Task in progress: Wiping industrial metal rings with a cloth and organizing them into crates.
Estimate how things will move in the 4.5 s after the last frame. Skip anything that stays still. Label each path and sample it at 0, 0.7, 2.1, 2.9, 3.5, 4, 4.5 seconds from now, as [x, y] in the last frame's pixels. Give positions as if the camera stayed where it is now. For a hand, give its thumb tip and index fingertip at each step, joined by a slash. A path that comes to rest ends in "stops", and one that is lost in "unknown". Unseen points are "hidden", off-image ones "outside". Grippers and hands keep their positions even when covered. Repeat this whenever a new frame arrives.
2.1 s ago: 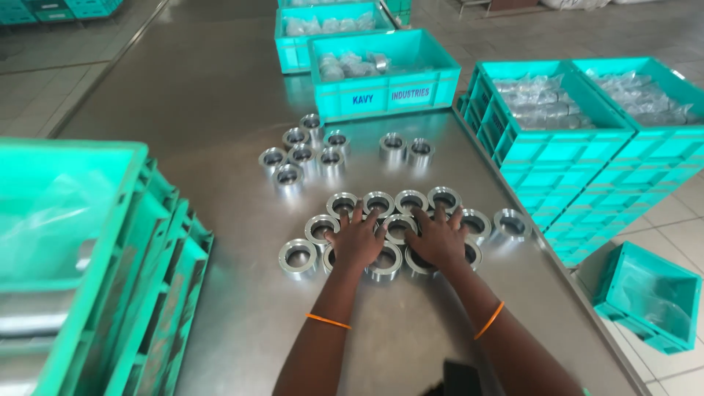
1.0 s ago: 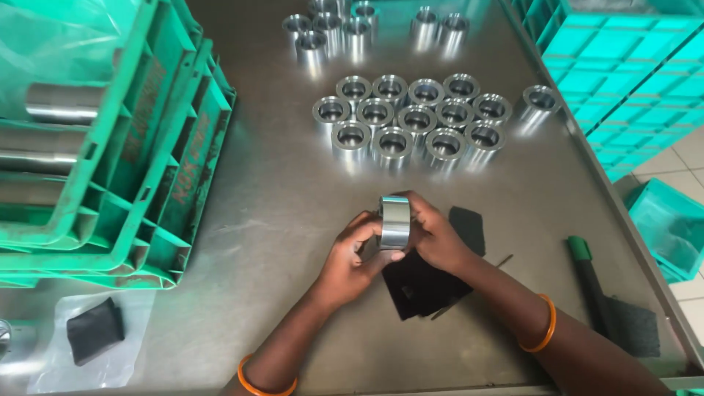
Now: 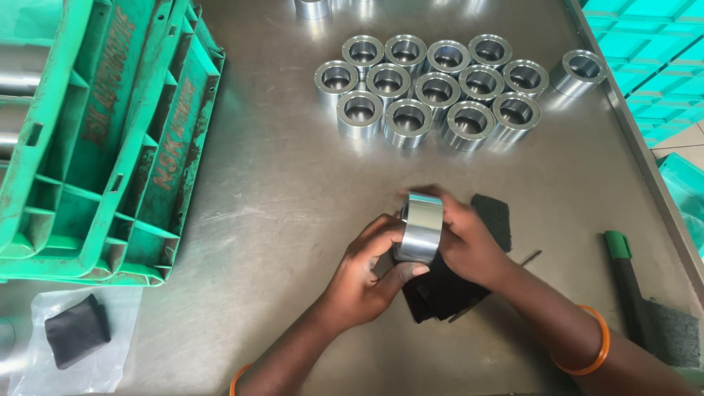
shiny metal ring: [420, 229] [408, 230] [272, 179] [252, 202] stops
shiny metal ring: [407, 123] [407, 123] [404, 163] [419, 233] [426, 234] [423, 239] [404, 243]
dark green scouring pad: [493, 221] [493, 221] [493, 221] [493, 221] [493, 221] [493, 221] [452, 220]
left hand: [423, 269]/[417, 242] [415, 264]/[415, 244] [288, 222]/[296, 183] [428, 278]/[420, 249] [433, 279]/[426, 247] [430, 277]/[427, 249] [428, 291]/[420, 252]
right hand: [422, 229]/[403, 199] [429, 224]/[414, 192] [392, 199]/[379, 170] [425, 238]/[408, 209] [423, 239]/[408, 214] [428, 232]/[412, 196] [446, 219]/[437, 212]

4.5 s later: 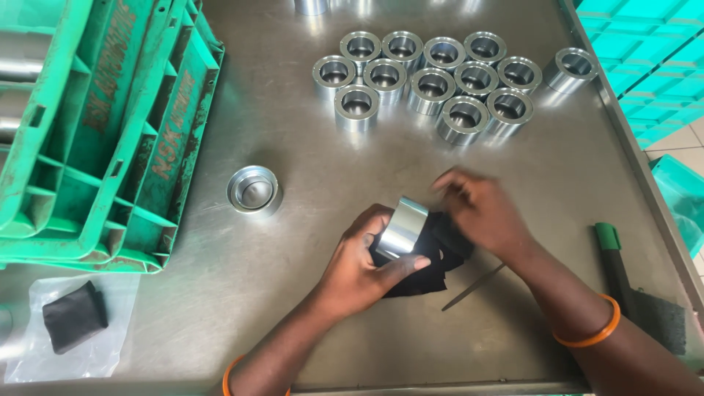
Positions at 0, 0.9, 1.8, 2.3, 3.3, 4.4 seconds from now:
shiny metal ring: [403, 229] [413, 268] [425, 263] [408, 239] [423, 222] [365, 224]
dark green scouring pad: [449, 205] hidden hidden hidden [468, 215] [468, 215]
left hand: [421, 259]/[414, 224] [426, 286]/[431, 259] [429, 288]/[432, 257] [428, 278]/[419, 235] [427, 263]/[421, 235] [312, 190]/[381, 188]
right hand: [442, 200]/[433, 195] [351, 241]/[329, 225] [385, 199]/[363, 195] [409, 206]/[405, 178] [411, 229]/[396, 204] [406, 262]/[392, 234]

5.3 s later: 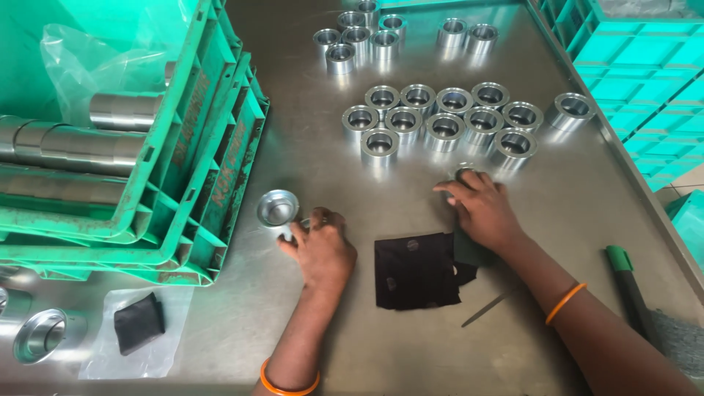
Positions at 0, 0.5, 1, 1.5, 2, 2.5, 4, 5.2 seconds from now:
shiny metal ring: [316, 229] [293, 246] stops
shiny metal ring: [466, 178] [428, 230] [427, 225] [432, 226] [431, 228] [398, 221] [303, 215] [303, 215]
shiny metal ring: [380, 148] [380, 148] [380, 148] [380, 148] [380, 148] [380, 148] [404, 241] [396, 229]
left hand: [339, 242]/[341, 226] [435, 267]/[429, 248] [435, 264]/[430, 239] [437, 267]/[430, 244] [439, 268]/[431, 245] [359, 215]/[401, 218] [403, 254]/[410, 243] [410, 251]/[404, 232]
right hand: [451, 203]/[440, 183] [422, 241]/[410, 221] [430, 232]/[416, 203] [430, 242]/[415, 216] [429, 239]/[413, 212] [415, 239]/[410, 211] [412, 226]/[391, 213] [466, 250]/[459, 224]

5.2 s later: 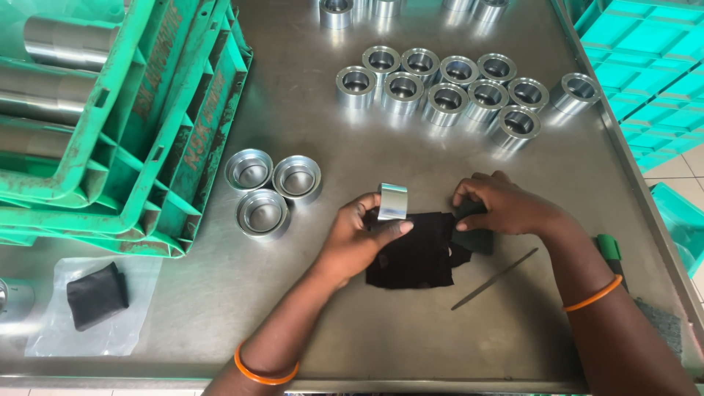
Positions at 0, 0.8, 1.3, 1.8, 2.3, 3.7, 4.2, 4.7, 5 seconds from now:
shiny metal ring: [393, 202] [380, 209] [384, 217] [385, 215] hidden [406, 215] [387, 204] [432, 255] [433, 257]
black cloth: [414, 253] [436, 182] [393, 205] [374, 197] [373, 191] [391, 201] [413, 274] stops
dark green scouring pad: [473, 224] [473, 214] [474, 205] stops
left hand: [408, 227]/[401, 206] [389, 234]/[391, 205] [392, 236]/[388, 197] [392, 235]/[387, 218] [394, 232]/[389, 198] [415, 248]/[404, 225] [403, 238]/[397, 213] [444, 288]/[439, 251] [433, 283]/[441, 255]
right hand: [462, 230]/[455, 201] [451, 167]/[448, 158] [419, 205]/[396, 194] [411, 206]/[375, 183] [406, 213]/[378, 207] [405, 218]/[398, 204] [437, 183]/[443, 177] [407, 190]/[391, 189] [359, 261]/[345, 238]

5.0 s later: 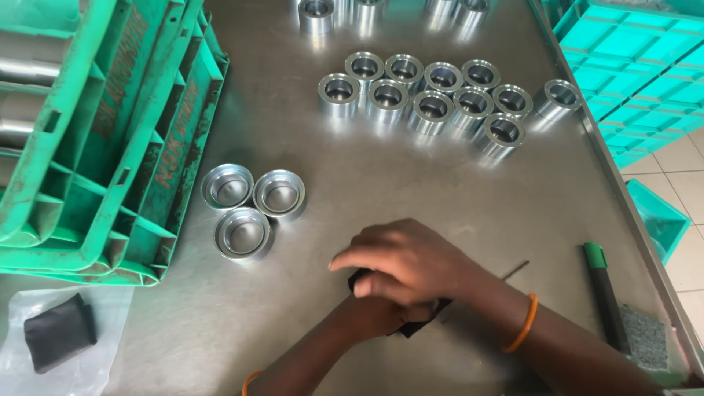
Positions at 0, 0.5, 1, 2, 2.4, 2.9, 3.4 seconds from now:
shiny metal ring: [430, 281] [430, 282] [436, 286] [422, 284] [427, 279] [418, 269] [423, 245]
left hand: [431, 309]/[438, 278] [429, 310]/[435, 278] [439, 316]/[444, 286] [421, 321]/[440, 283] [424, 314]/[432, 273] [426, 305]/[428, 261] [423, 289]/[424, 263]
right hand: [354, 292]/[337, 265] [389, 222]/[371, 226] [415, 217]/[389, 230] [403, 226]/[378, 227] [394, 212]/[376, 222] [401, 218]/[404, 203] [421, 248]/[403, 239]

